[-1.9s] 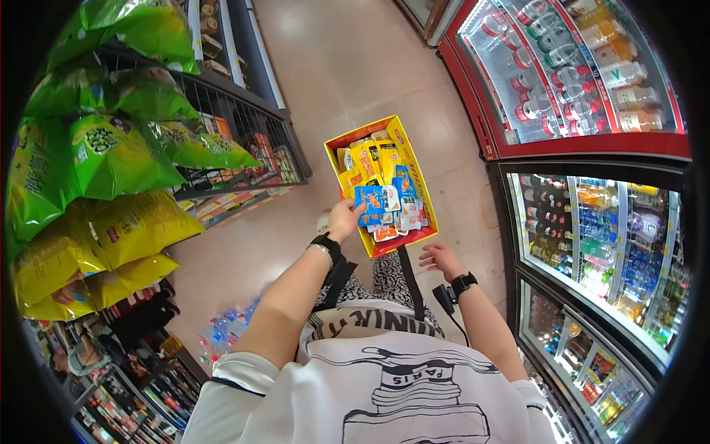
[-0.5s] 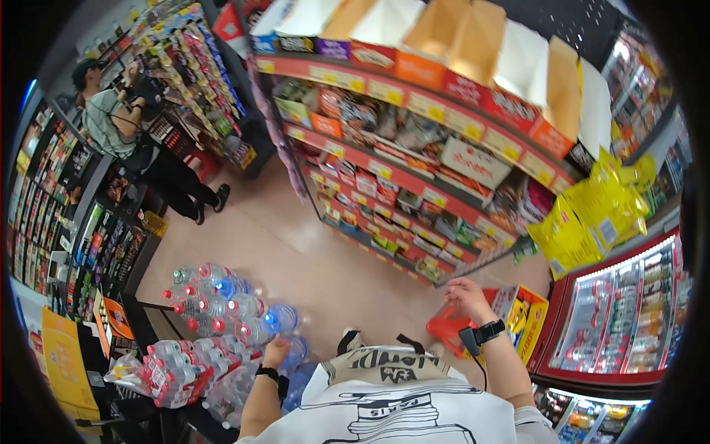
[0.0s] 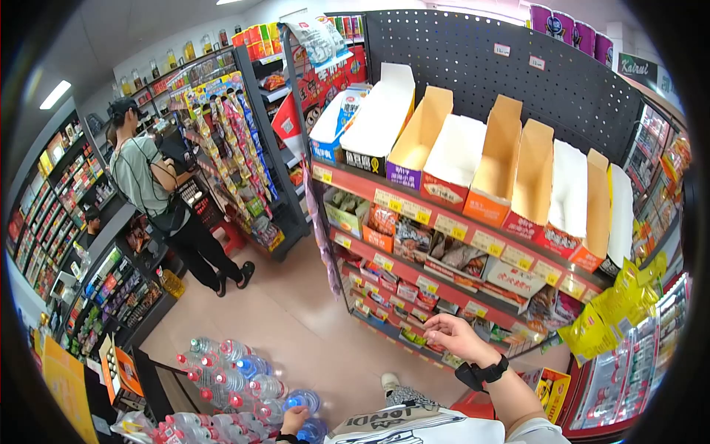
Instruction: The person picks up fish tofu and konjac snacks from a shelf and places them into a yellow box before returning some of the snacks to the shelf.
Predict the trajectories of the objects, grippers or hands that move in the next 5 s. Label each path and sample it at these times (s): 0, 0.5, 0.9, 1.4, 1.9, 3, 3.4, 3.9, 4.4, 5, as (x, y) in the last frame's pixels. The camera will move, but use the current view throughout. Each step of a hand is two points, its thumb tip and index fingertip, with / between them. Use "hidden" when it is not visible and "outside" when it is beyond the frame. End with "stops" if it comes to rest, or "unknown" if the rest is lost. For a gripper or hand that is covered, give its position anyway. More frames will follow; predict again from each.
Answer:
bunch of blue konjac snack packets: (347, 113) (347, 113) (347, 113) (347, 113) (348, 110) (337, 105) (327, 109) (326, 113) (325, 116) (329, 120)
left hand: (306, 409)/(307, 408) (296, 286)/(296, 281) (302, 141)/(308, 132) (333, 107)/(340, 96) (337, 116)/(341, 96) (333, 115)/(330, 102) (320, 118)/(317, 115) (319, 119)/(318, 116) (317, 120)/(318, 116) (322, 114)/(321, 110)
right hand: (430, 334)/(426, 327) (418, 268)/(412, 259) (419, 257)/(413, 242) (374, 98)/(372, 92) (374, 89)/(368, 91) (367, 86)/(359, 80) (359, 95)/(360, 91) (354, 96)/(350, 87) (353, 95)/(347, 84) (347, 98)/(347, 91)

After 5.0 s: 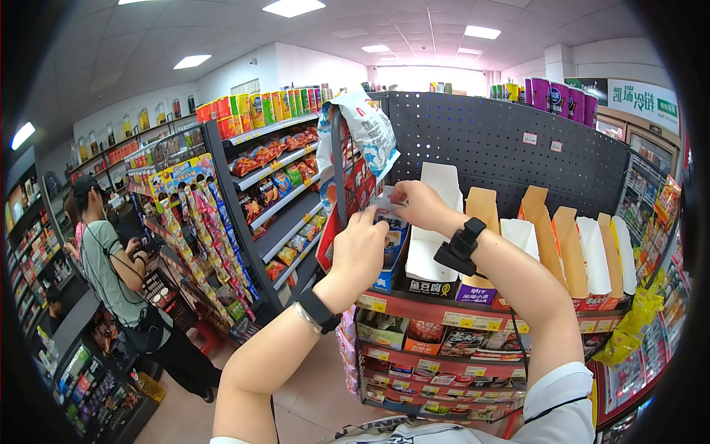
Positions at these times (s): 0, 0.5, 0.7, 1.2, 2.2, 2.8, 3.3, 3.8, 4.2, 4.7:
bunch of blue konjac snack packets: (392, 244) (394, 245) (392, 248) (382, 244) (307, 307) (314, 314) (393, 364) (526, 433) outside (601, 414)
blue konjac snack packet: hidden (396, 207) (394, 209) (393, 206) (388, 210) (441, 215) (556, 390) hidden hidden hidden
left hand: (383, 238)/(381, 232) (387, 241)/(387, 234) (386, 248)/(384, 245) (356, 244)/(365, 236) (266, 305)/(273, 294) (275, 308)/(278, 301) (363, 354)/(362, 349) (518, 421)/(518, 417) (583, 435)/(581, 432) (603, 405)/(600, 402)
right hand: (399, 210)/(396, 200) (417, 228)/(403, 200) (415, 217)/(399, 199) (400, 201)/(396, 192) (399, 193)/(401, 191) (465, 201)/(461, 202) (577, 397)/(574, 390) unknown

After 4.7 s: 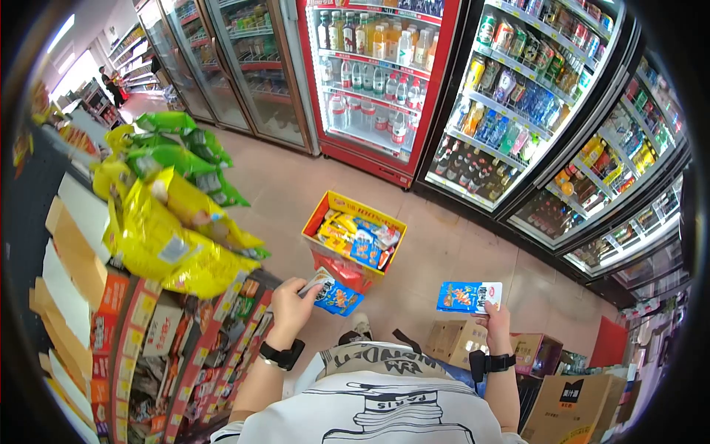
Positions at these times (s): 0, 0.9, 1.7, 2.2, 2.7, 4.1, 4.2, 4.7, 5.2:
bunch of blue konjac snack packets: (333, 293) (317, 275) (357, 242) (365, 247) stops
blue konjac snack packet: (468, 296) (373, 233) (360, 219) (360, 219) (360, 219) hidden hidden hidden hidden
left hand: (318, 285)/(308, 286) (304, 278)/(297, 287) (367, 254)/(372, 262) (356, 310)/(359, 315) (372, 347)/(376, 351) (348, 319)/(350, 320) (350, 308)/(351, 310) (360, 305)/(362, 306) (354, 273)/(341, 278)
right hand: (489, 300)/(484, 297) (386, 233)/(386, 233) (436, 214)/(434, 213) (432, 221)/(431, 221) (437, 229)/(439, 231) (360, 228)/(353, 225) (348, 230)/(337, 226) (347, 254)/(331, 248) (337, 228)/(334, 227)

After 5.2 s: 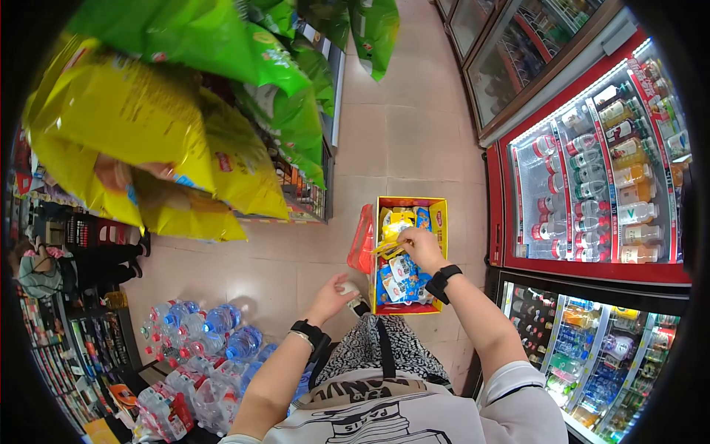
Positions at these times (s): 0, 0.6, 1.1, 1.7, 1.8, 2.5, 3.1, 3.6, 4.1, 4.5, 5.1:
bunch of yellow fish tofu packets: (389, 246) (375, 270) (343, 282) (342, 296) (342, 296) (346, 301) (352, 299) (353, 291) (352, 280) (348, 273) (336, 286)
yellow fish tofu packet: hidden hidden hidden hidden hidden (421, 238) (420, 237) (421, 245) (386, 267) (374, 287) (359, 296)
left hand: (357, 293)/(348, 276) (375, 288)/(371, 282) (347, 293)/(344, 288) (348, 305)/(344, 304) (349, 305)/(344, 305) (351, 309)/(347, 311) (358, 308)/(353, 309) (360, 300)/(356, 301) (361, 289)/(361, 288) (371, 295)/(366, 290) (361, 305)/(357, 301)
right hand: (403, 246)/(403, 242) (393, 263)/(392, 262) (415, 239)/(411, 234) (395, 238)/(391, 233) (394, 236)/(391, 231) (426, 238)/(425, 237) (424, 240)/(423, 241) (432, 249)/(426, 249) (397, 266)/(393, 265) (383, 288)/(382, 287) (409, 241)/(405, 237)

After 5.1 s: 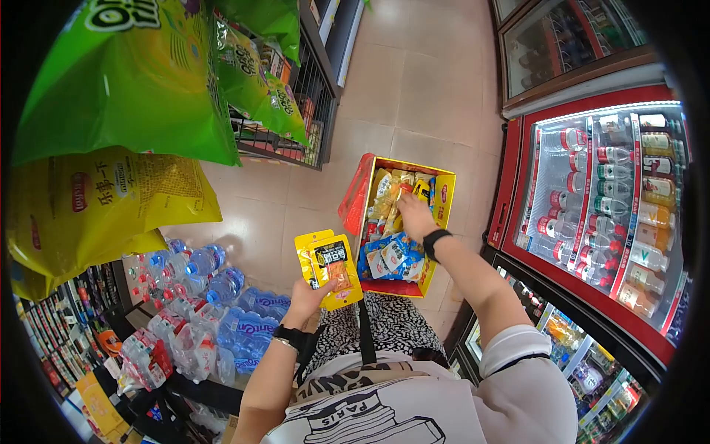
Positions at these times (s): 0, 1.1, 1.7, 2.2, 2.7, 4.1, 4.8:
bunch of yellow fish tofu packets: (311, 256) (311, 257) (311, 246) (298, 246) (258, 284) (97, 307) (40, 217)
yellow fish tofu packet: (335, 272) (336, 271) (339, 260) (319, 256) hidden hidden hidden
yellow fish tofu packet: (419, 194) (419, 205) (391, 237) (338, 266) (290, 299) (95, 321) (38, 231)
left hand: (336, 283)/(332, 276) (338, 282)/(334, 276) (338, 274)/(332, 265) (326, 277)/(320, 264) (290, 316)/(283, 294) (110, 318)/(110, 308) (53, 234)/(51, 225)
right hand: (404, 213)/(401, 207) (429, 208)/(428, 207) (403, 236)/(396, 232) (355, 256)/(347, 249) (312, 284)/(310, 278) (102, 318)/(109, 303) (43, 217)/(47, 211)

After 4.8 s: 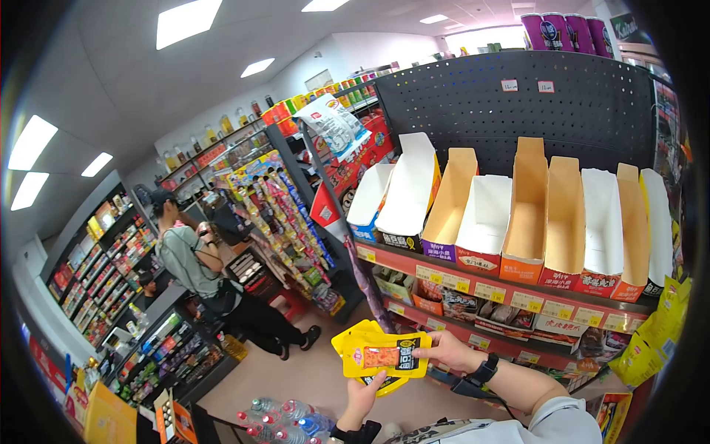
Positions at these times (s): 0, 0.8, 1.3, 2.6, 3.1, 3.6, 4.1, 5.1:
bunch of yellow fish tofu packets: (361, 336) (368, 261) (352, 267) (352, 242) (349, 223) (345, 217) (345, 200) (393, 193)
yellow fish tofu packet: hidden (398, 283) (369, 173) hidden hidden hidden hidden hidden
yellow fish tofu packet: (385, 356) (361, 282) (374, 188) (382, 216) (384, 220) (373, 226) hidden hidden
left hand: (383, 373)/(377, 360) (368, 304)/(370, 286) (354, 286)/(358, 275) (356, 259)/(357, 243) (356, 241)/(355, 226) (352, 237)/(352, 218) (339, 235)/(333, 212) (351, 244)/(351, 232)
right hand: (412, 354)/(405, 349) (376, 288)/(381, 280) (386, 189)/(397, 179) (381, 223)/(393, 210) (386, 224)/(393, 212) (370, 233)/(378, 194) (341, 188)/(344, 180) (395, 174)/(399, 168)

